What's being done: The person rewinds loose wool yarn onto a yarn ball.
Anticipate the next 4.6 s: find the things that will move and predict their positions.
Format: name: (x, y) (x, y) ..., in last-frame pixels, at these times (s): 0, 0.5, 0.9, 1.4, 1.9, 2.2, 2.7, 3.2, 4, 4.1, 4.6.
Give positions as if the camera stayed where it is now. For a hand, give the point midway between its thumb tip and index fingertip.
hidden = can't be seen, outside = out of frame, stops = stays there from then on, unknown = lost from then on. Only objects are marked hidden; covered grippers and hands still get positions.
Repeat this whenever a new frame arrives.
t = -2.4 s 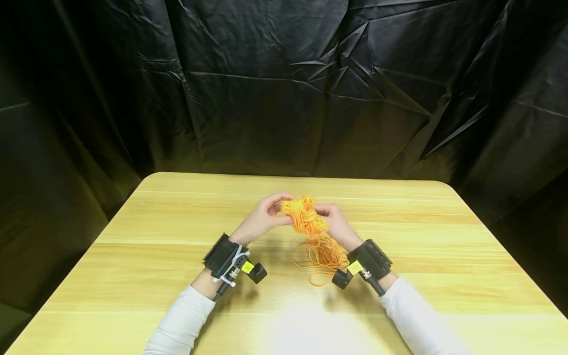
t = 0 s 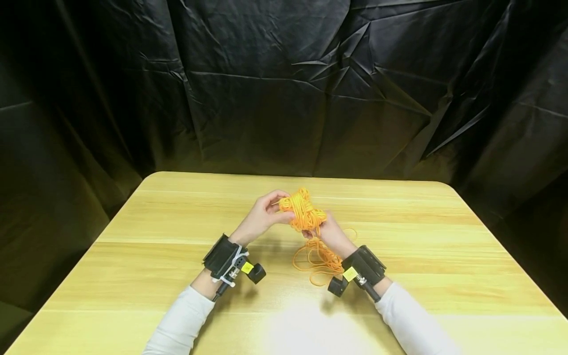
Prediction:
orange yarn ball: (303, 211) (293, 202) (291, 208) (293, 213) (296, 222) (297, 222) (295, 214) (293, 210) (286, 206) stops
left hand: (289, 208) (280, 202) (284, 205) (290, 206) (294, 216) (293, 218) (289, 208) (285, 205) (278, 203) stops
right hand: (294, 223) (289, 231) (293, 220) (289, 209) (287, 204) (292, 200) (296, 205) (299, 211) (305, 211) (304, 209) (289, 213)

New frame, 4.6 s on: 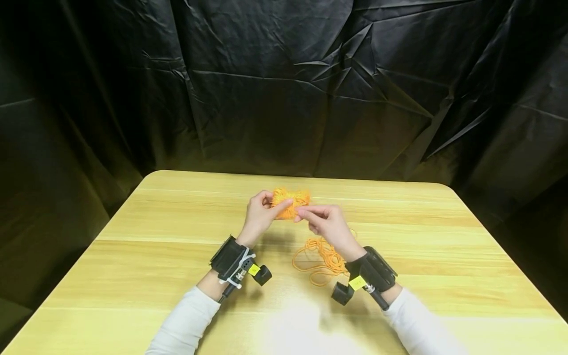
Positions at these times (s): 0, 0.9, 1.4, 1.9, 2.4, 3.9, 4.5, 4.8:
orange yarn ball: (290, 203) (299, 211) (301, 222) (291, 204) (297, 204) (295, 212) (299, 203) (303, 210)
left hand: (278, 202) (288, 203) (287, 215) (278, 201) (283, 201) (284, 205) (286, 197) (292, 204)
right hand: (291, 213) (299, 226) (303, 201) (295, 209) (286, 240) (302, 208) (290, 236) (295, 233)

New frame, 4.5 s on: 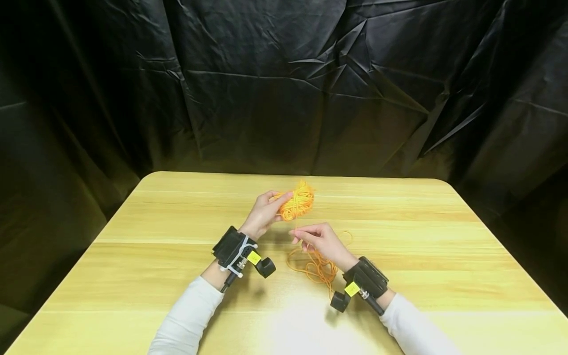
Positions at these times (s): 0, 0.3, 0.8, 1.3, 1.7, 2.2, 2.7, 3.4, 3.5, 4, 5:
orange yarn ball: (296, 202) (300, 209) (302, 223) (297, 221) (291, 207) (293, 202) (303, 227) (297, 217) (295, 212) (297, 205) (301, 223)
loose orange yarn: (318, 264) (317, 263) (321, 256) (319, 251) (315, 252) (314, 258) (316, 256) (318, 251) (317, 250) (315, 257) (325, 251)
left hand: (283, 196) (289, 202) (293, 218) (286, 212) (280, 203) (282, 199) (294, 222) (287, 210) (285, 207) (288, 201) (293, 217)
right hand: (287, 234) (292, 231) (305, 210) (301, 201) (295, 216) (287, 231) (305, 220) (303, 207) (303, 208) (289, 233) (304, 204)

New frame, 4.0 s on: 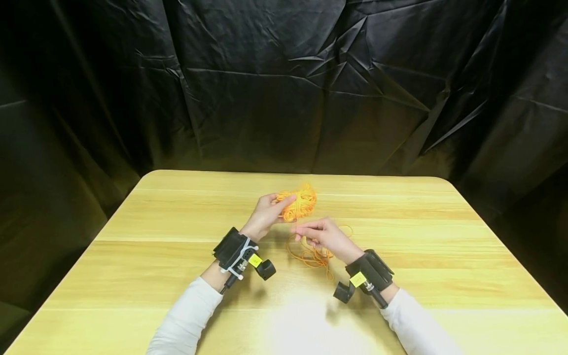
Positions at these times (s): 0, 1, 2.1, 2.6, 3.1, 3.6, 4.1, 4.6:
orange yarn ball: (297, 203) (301, 221) (299, 200) (304, 216) (304, 224) (296, 206) (300, 201) (307, 220)
loose orange yarn: (315, 255) (325, 249) (318, 259) (319, 251) (339, 237) (325, 244) (317, 249) (323, 246)
left hand: (288, 199) (293, 216) (288, 196) (297, 211) (298, 219) (289, 200) (290, 195) (300, 213)
right hand: (289, 232) (304, 203) (292, 227) (308, 221) (304, 202) (301, 199) (290, 225) (304, 217)

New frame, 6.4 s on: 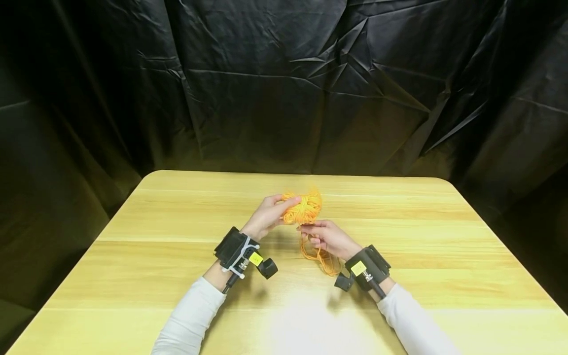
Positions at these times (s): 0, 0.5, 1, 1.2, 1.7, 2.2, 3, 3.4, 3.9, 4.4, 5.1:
orange yarn ball: (302, 208) (305, 224) (297, 216) (292, 209) (293, 203) (299, 216) (294, 218) (291, 206) (295, 205) (298, 217) (299, 225)
loose orange yarn: (322, 257) (327, 247) (322, 238) (321, 247) (312, 257) (317, 249) (327, 244) (322, 252) (306, 255) (310, 256) (321, 253)
left hand: (293, 201) (298, 217) (289, 209) (283, 202) (282, 198) (292, 209) (287, 211) (280, 200) (286, 201) (292, 211) (294, 221)
right hand: (295, 231) (303, 208) (301, 200) (298, 206) (285, 228) (302, 224) (300, 204) (291, 216) (286, 232) (296, 233) (301, 207)

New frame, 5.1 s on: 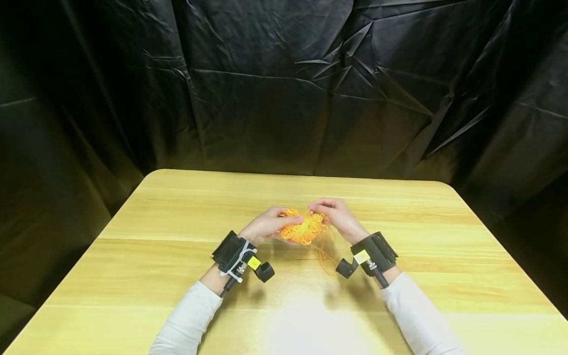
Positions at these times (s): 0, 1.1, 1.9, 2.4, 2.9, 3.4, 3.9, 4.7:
orange yarn ball: (302, 226) (303, 225) (295, 217) (296, 211) (300, 222) (299, 226) (291, 216) (289, 204)
loose orange yarn: (323, 254) (351, 234) (330, 244) (329, 243) (330, 242) (336, 236) (335, 244) (326, 248)
left hand: (296, 221) (298, 221) (289, 211) (290, 204) (294, 218) (295, 223) (288, 209) (284, 198)
right hand: (304, 208) (301, 209) (298, 222) (290, 235) (304, 229) (306, 207) (305, 207) (289, 237)

